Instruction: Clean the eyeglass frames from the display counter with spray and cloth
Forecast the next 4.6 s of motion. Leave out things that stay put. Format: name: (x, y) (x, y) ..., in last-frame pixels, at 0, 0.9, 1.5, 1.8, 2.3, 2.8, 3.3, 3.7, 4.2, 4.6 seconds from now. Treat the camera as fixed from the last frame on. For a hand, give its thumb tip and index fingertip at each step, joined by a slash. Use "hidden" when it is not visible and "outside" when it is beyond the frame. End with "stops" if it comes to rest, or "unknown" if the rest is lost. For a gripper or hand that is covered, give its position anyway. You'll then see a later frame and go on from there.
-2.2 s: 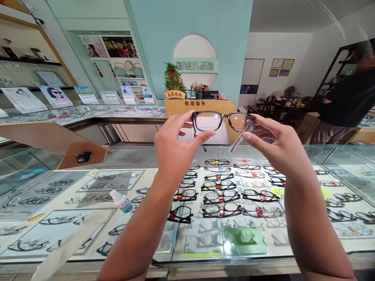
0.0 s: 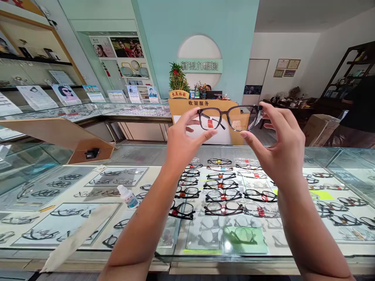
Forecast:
left hand: (218, 131)/(202, 109) (220, 132)/(192, 101) (224, 140)/(195, 104) (227, 146)/(197, 102) (220, 135)/(196, 104) (225, 139)/(195, 105) (226, 138)/(196, 105) (223, 135)/(197, 105) (224, 142)/(193, 102) (219, 137)/(194, 105)
right hand: (246, 132)/(256, 101) (249, 129)/(256, 100) (258, 117)/(249, 113) (262, 115)/(257, 107) (262, 117)/(260, 108) (269, 112)/(257, 111) (266, 113)/(256, 115) (268, 113)/(259, 116) (264, 117)/(255, 115) (269, 115)/(257, 114)

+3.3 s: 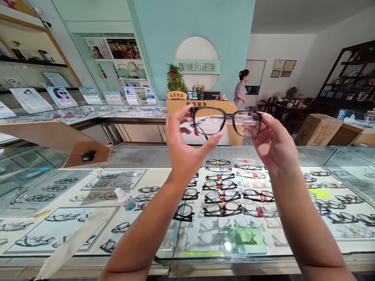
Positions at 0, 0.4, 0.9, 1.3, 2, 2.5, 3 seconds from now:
dark-framed eyeglasses: (227, 121) (228, 121) (227, 123) (225, 121) (225, 123) (238, 132) (222, 129)
left hand: (224, 139)/(193, 107) (220, 136)/(194, 107) (221, 144)/(190, 104) (217, 139)/(192, 107) (211, 132)/(191, 111) (213, 123)/(224, 130) (218, 124)/(228, 137)
right hand: (262, 114)/(253, 116) (264, 114)/(255, 117) (260, 117)/(251, 116) (266, 116)/(254, 115) (250, 125)/(249, 118) (231, 144)/(228, 138) (229, 143)/(222, 140)

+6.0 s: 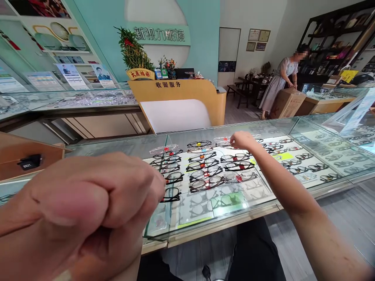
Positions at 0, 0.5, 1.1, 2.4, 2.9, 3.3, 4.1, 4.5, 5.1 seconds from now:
clear-framed eyeglasses: (226, 144) (202, 143) (199, 149) (201, 150) (203, 146) (206, 148) (209, 143) (219, 134) (231, 130)
small spray bottle: (98, 198) (98, 198) (98, 198) (98, 198) (98, 198) (98, 198) (98, 198) (98, 198) (91, 189)
right hand: (233, 145)/(231, 145) (212, 146)/(208, 143) (209, 155)/(198, 151) (206, 152)/(207, 153) (208, 149)/(210, 151) (209, 150)/(210, 151) (212, 145)/(212, 147) (222, 135)/(222, 135) (234, 130)/(233, 130)

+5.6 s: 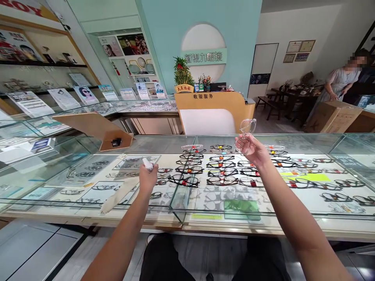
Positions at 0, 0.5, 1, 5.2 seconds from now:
clear-framed eyeglasses: (246, 134) (244, 135) (231, 142) (239, 136)
small spray bottle: (148, 165) (204, 141) (197, 146) (166, 148)
beige cleaning cloth: (119, 195) (119, 195) (119, 195) (224, 143)
left hand: (159, 164)/(152, 164) (201, 132)/(205, 145) (189, 134)/(200, 153) (234, 132)/(232, 139)
right hand: (248, 136)/(247, 136) (244, 138)/(245, 140) (231, 145)/(233, 147) (246, 143)/(245, 142)

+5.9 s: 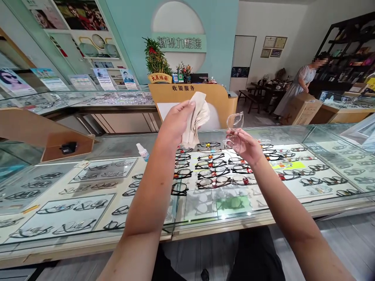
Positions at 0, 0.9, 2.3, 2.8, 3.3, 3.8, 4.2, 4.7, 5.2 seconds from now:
clear-framed eyeglasses: (234, 130) (219, 98) (217, 98) (220, 98) (220, 100) (227, 96) (221, 97) (221, 93) (216, 93)
beige cleaning cloth: hidden (209, 128) (216, 129) (216, 127) (214, 129) (216, 126) (215, 122) (216, 123) (212, 123)
right hand: (239, 133)/(237, 133) (222, 100)/(220, 103) (222, 100)/(222, 107) (222, 100)/(222, 108) (224, 97)/(223, 106) (231, 94)/(226, 102) (223, 96)/(221, 104) (223, 92)/(218, 98) (218, 94)/(212, 99)

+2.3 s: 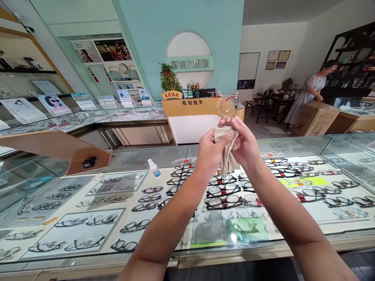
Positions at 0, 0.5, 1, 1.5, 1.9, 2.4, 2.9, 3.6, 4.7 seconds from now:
clear-framed eyeglasses: (227, 117) (230, 118) (230, 120) (237, 115) (231, 116) (231, 113) (226, 113) (210, 123) (214, 132)
beige cleaning cloth: (226, 148) (227, 146) (225, 149) (227, 145) (225, 141) (226, 143) (222, 142) (202, 135) (204, 136)
left hand: (238, 131)/(231, 132) (232, 127)/(231, 128) (233, 137)/(231, 139) (241, 136)/(237, 137) (239, 132)/(232, 131) (231, 127)/(233, 129) (225, 120)/(229, 128) (195, 110)/(203, 122) (211, 116)/(208, 127)
right hand: (232, 119)/(232, 125) (232, 120)/(233, 127) (234, 117)/(234, 124) (241, 113)/(236, 120) (233, 116)/(231, 122) (233, 112)/(228, 117) (228, 115)/(222, 119) (217, 131)/(216, 138) (214, 136)/(212, 143)

